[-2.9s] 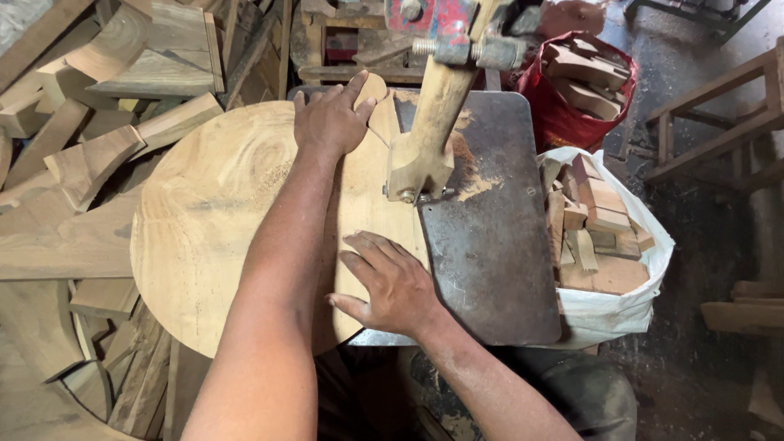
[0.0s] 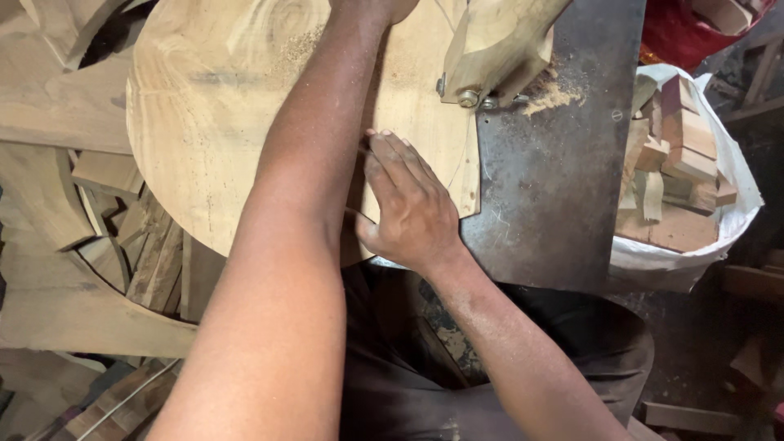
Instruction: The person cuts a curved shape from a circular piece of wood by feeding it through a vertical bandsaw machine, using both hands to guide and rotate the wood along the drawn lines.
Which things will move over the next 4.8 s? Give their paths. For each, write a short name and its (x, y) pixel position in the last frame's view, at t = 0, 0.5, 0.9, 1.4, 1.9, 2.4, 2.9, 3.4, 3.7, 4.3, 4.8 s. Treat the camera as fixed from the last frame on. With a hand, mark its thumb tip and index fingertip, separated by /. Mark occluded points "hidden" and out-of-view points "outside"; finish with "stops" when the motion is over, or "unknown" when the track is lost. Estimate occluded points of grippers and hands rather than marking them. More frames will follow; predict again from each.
right hand: (375, 205)/(373, 154) (364, 194)/(386, 125) (350, 197)/(385, 121) (356, 187)/(389, 116) (355, 184)/(387, 112) (357, 184)/(385, 113) (438, 382)/(423, 328) (388, 222)/(389, 188) (369, 198)/(383, 150) (359, 190)/(384, 133) (353, 195)/(385, 127)

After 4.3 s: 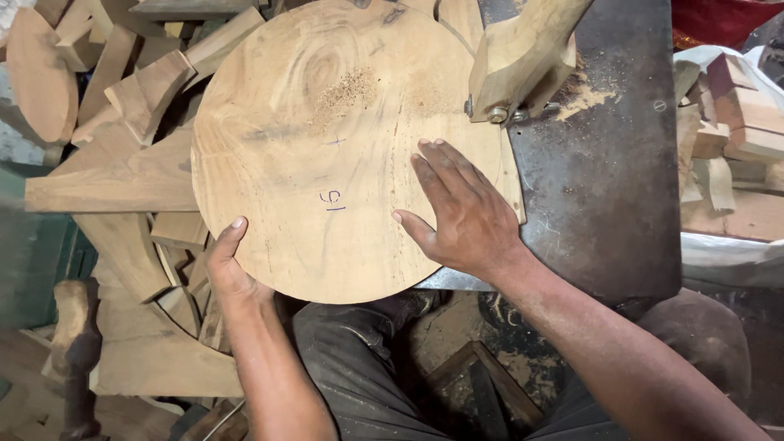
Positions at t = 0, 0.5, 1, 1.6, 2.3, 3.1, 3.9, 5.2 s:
right hand: (401, 216)/(420, 158) (396, 221)/(419, 153) (398, 220)/(420, 152) (398, 217)/(421, 148) (398, 219)/(419, 149) (395, 197)/(410, 141) (381, 217)/(416, 145) (380, 220)/(416, 145)

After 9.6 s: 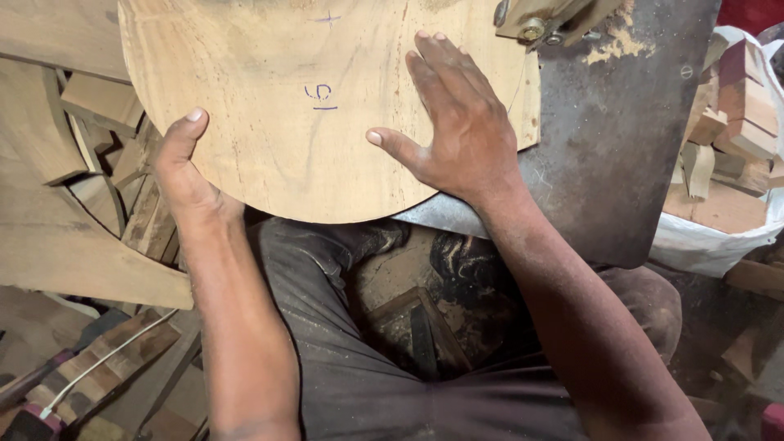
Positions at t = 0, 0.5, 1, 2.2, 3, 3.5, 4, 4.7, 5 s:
large round wooden board: (326, 44) (326, 43) (327, 42) (327, 43) (329, 43) (318, 27) stops
left hand: (197, 116)/(201, 75) (199, 115)/(205, 73) (199, 116)/(203, 74) (201, 115)/(202, 75) (203, 119)/(207, 78) (199, 119)/(201, 73) (201, 120)/(200, 71) (212, 111)/(207, 83) (215, 112)/(206, 81)
right hand: (372, 136)/(416, 57) (373, 134)/(417, 57) (372, 133)/(415, 57) (375, 136)/(414, 63) (377, 133)/(415, 63) (369, 137)/(404, 63) (368, 135)/(404, 63) (374, 131)/(402, 61) (374, 127)/(399, 57)

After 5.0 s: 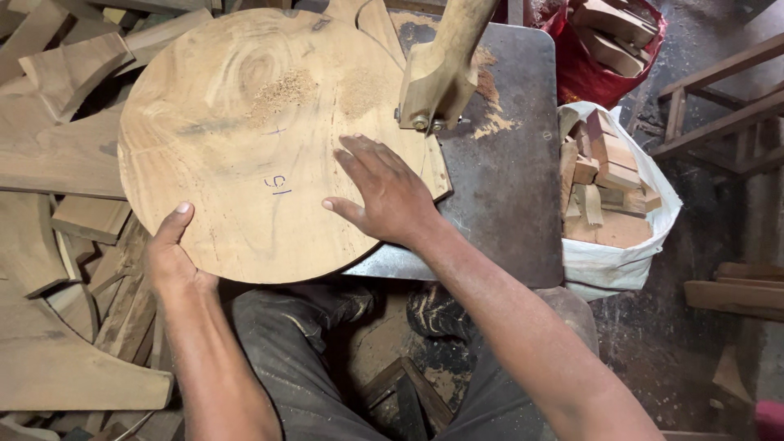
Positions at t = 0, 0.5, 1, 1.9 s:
right hand: (324, 203)/(337, 149) (449, 372)/(445, 320) (440, 378)/(433, 328) (348, 193)/(363, 149)

